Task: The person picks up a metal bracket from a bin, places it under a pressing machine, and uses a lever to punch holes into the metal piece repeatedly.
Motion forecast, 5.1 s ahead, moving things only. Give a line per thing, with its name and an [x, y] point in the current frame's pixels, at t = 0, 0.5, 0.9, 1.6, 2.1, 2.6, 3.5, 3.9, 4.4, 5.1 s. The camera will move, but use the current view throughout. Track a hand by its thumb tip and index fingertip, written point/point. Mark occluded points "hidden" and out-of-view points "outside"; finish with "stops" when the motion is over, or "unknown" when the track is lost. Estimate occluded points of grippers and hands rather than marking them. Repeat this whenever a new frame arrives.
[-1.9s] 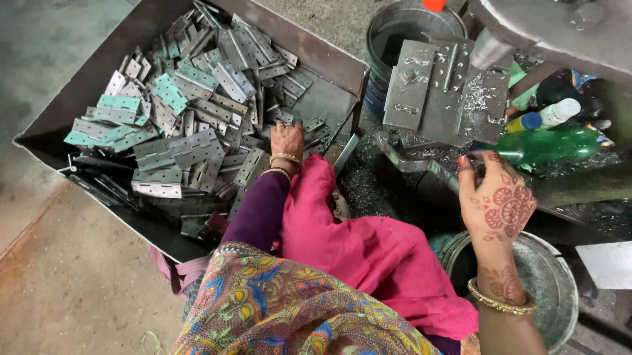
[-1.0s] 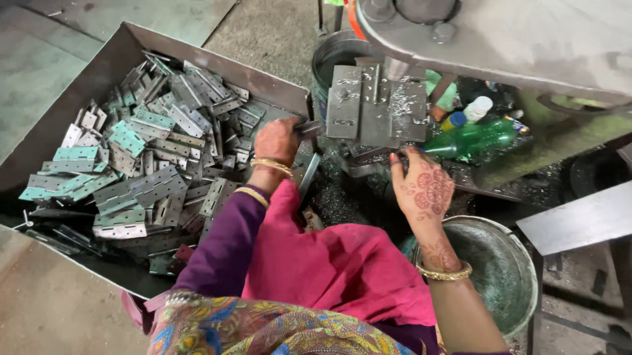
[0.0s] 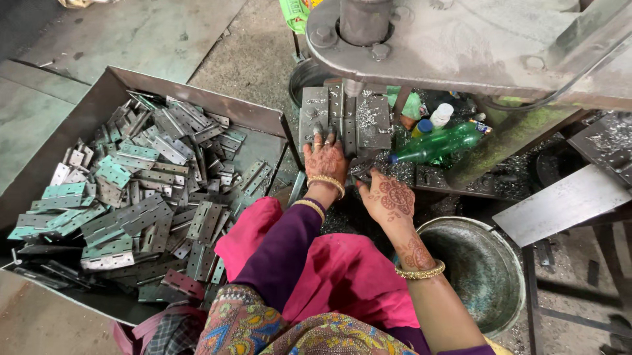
bent metal press lever: [354, 180] [363, 207] [357, 209] [358, 196] [360, 205] [358, 185] [362, 200] [362, 195] [359, 203] [360, 200]
steel hinge: [334, 123] [338, 119] [336, 114] [341, 108] [344, 102] hidden hidden hidden hidden hidden
steel hinge: hidden hidden hidden hidden hidden [345, 148] [338, 119] [337, 113] [339, 108] [333, 103]
left hand: [344, 157]/[337, 143] [339, 145]/[338, 137] [335, 144]/[337, 132] [338, 124]/[336, 115] [335, 122]/[333, 116] [339, 170]/[342, 161] [337, 141]/[337, 133] [337, 138]/[335, 129] [333, 135]/[331, 132] [339, 127]/[334, 114]
right hand: [359, 182]/[373, 173] [367, 229]/[379, 224] [363, 230]/[374, 219] [365, 216]/[377, 211] [367, 230]/[378, 221] [368, 180]/[379, 170] [365, 217]/[376, 210] [366, 213]/[379, 206] [364, 224]/[377, 218] [366, 221]/[380, 217]

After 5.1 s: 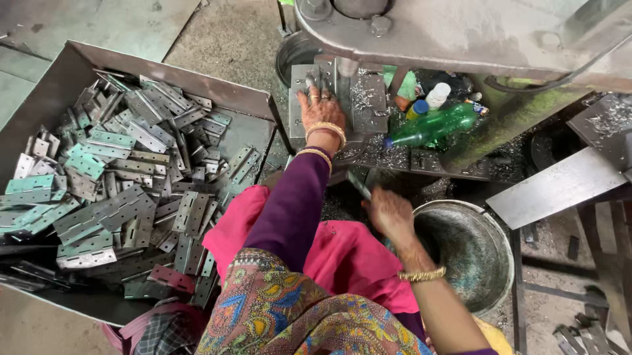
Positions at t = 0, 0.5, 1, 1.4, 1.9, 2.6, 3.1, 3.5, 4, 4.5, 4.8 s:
bent metal press lever: [357, 183] [359, 175] [355, 168] [358, 170] [356, 172] [358, 199] [357, 187] [360, 188] [355, 175] [354, 171] [361, 199]
steel hinge: [331, 81] [347, 83] [347, 83] [347, 83] hidden hidden hidden hidden hidden hidden hidden
steel hinge: hidden [260, 171] [261, 166] [297, 107] [334, 111] [343, 102] [338, 88] [339, 77] hidden hidden hidden
steel hinge: hidden hidden hidden hidden hidden hidden hidden hidden [358, 105] [343, 111] [343, 111]
left hand: [335, 107]/[330, 93] [259, 127]/[251, 130] [253, 172]/[252, 161] [294, 119]/[286, 109] [340, 131]/[337, 116] [336, 132]/[336, 117] [330, 115]/[329, 113] [333, 106]/[330, 100] [352, 120]/[352, 115] [337, 130]/[336, 121] [342, 131]/[335, 118]
right hand: [363, 205]/[378, 200] [376, 171]/[387, 157] [371, 163]/[382, 157] [372, 166]/[382, 160] [359, 186]/[374, 179] [364, 214]/[374, 212] [363, 214]/[374, 209] [363, 214]/[374, 206] [359, 173]/[369, 169] [358, 182]/[370, 179] [364, 215]/[375, 213]

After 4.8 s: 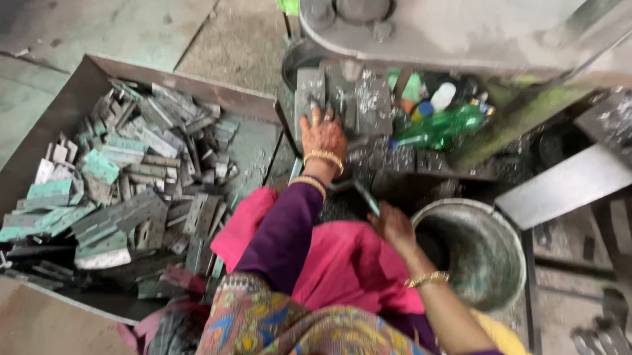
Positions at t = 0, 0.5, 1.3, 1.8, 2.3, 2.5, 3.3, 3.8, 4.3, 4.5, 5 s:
bent metal press lever: [363, 193] [360, 184] [358, 184] [356, 178] [358, 183] [362, 189] [347, 169] [349, 170] stops
steel hinge: [339, 106] [336, 100] [332, 91] [332, 87] [326, 79] [327, 76] [335, 85] stops
left hand: [340, 127]/[333, 114] [333, 119]/[332, 112] [328, 119]/[327, 110] [327, 114]/[328, 106] [331, 107]/[328, 99] [331, 106]/[329, 91] [268, 156]/[257, 142] [267, 151]/[257, 143] [271, 147]/[253, 132] [270, 149]/[247, 133] [269, 153]/[247, 127]
right hand: [368, 209]/[378, 207] [367, 202]/[379, 197] [366, 201]/[377, 194] [363, 197]/[376, 190] [366, 207]/[376, 196] [366, 208]/[377, 202] [368, 157]/[379, 151] stops

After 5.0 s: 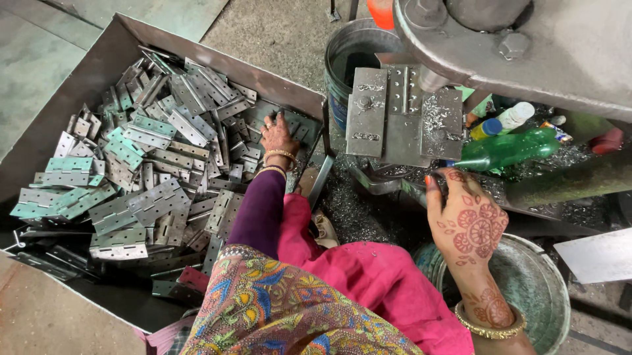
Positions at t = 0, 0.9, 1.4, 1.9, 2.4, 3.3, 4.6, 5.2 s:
bent metal press lever: [407, 187] [407, 184] [410, 186] [406, 184] [401, 185] [396, 195] [398, 198] [402, 193]
steel hinge: [294, 128] [283, 148] [278, 155] [363, 104] [390, 110] [383, 96] [390, 77] hidden
left hand: [298, 144]/[278, 113] [284, 139]/[272, 130] [276, 143]/[268, 134] [349, 108]/[342, 88] [388, 149]/[383, 138] [379, 129]/[375, 125] [380, 118]/[377, 103] [400, 120]/[392, 110]
right hand: [431, 179]/[442, 174] [432, 177]/[445, 169] [437, 176]/[449, 173] [426, 181]/[439, 172] [404, 208]/[423, 198] [402, 225]/[417, 222] [406, 220]/[419, 211] [407, 201]/[422, 194]

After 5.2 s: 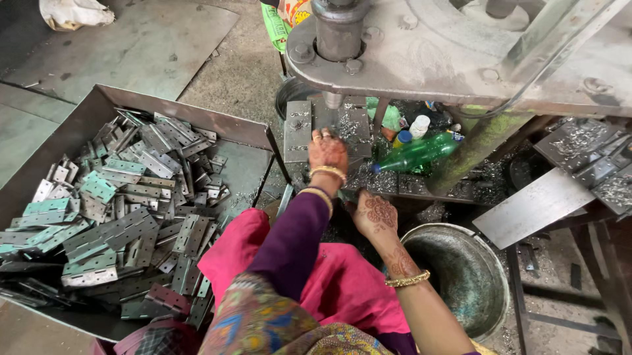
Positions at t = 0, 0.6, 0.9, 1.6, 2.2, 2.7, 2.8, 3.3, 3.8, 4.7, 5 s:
bent metal press lever: [346, 198] [350, 199] [353, 207] [354, 214] [354, 208] [347, 196] [347, 194] [346, 195] [354, 204] [360, 201] [357, 208]
steel hinge: [334, 133] [328, 128] [326, 132] [326, 119] [325, 120] [331, 113] [331, 113] [331, 113] [331, 113] hidden hidden
steel hinge: hidden hidden hidden hidden hidden [240, 232] [242, 228] [252, 180] [328, 152] [331, 131] [328, 132]
left hand: [337, 144]/[331, 138] [330, 147]/[326, 146] [325, 161]/[324, 157] [327, 147]/[325, 140] [315, 146]/[311, 132] [223, 235]/[218, 233] [229, 234]/[224, 232] [244, 187]/[244, 181] [340, 169]/[335, 159] [332, 149]/[329, 145] [331, 152]/[327, 149]
right hand: [349, 203]/[362, 198] [354, 219]/[370, 213] [359, 224]/[371, 221] [357, 230]/[368, 224] [366, 220]/[377, 212] [362, 193]/[373, 184] [360, 192]/[372, 184] [357, 194]/[370, 189] [356, 205]/[370, 199] [365, 214]/[377, 209] [366, 223]/[376, 216]

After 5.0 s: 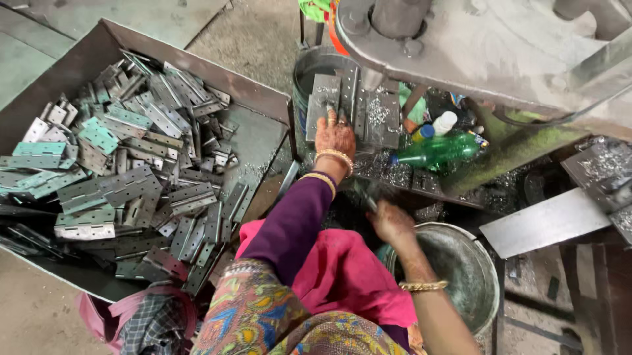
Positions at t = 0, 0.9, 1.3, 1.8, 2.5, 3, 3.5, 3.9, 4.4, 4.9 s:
bent metal press lever: [364, 195] [364, 193] [365, 191] [363, 191] [367, 180] [369, 188] [365, 196] [364, 197] [365, 181] [365, 179]
steel hinge: [351, 110] [352, 99] [353, 88] hidden hidden hidden hidden hidden hidden hidden
steel hinge: [364, 134] [364, 134] [364, 134] [364, 134] [357, 122] [356, 102] [351, 90] [345, 87] [361, 93] [361, 93]
steel hinge: hidden hidden hidden hidden hidden hidden hidden hidden [247, 191] [286, 145]
left hand: [350, 133]/[346, 129] [349, 124]/[343, 123] [354, 114]/[351, 110] [343, 154]/[345, 140] [354, 143]/[350, 133] [356, 121]/[351, 118] [351, 117]/[347, 110] [354, 118]/[348, 104] [249, 194]/[242, 192] [281, 152]/[278, 144]
right hand: [372, 212]/[383, 206] [368, 214]/[380, 210] [370, 212]/[383, 209] [370, 207]/[379, 204] [383, 196]/[385, 197] [380, 205]/[388, 203] [366, 215]/[377, 209] [367, 216]/[379, 209] [383, 181]/[395, 172] [378, 175]/[392, 170]

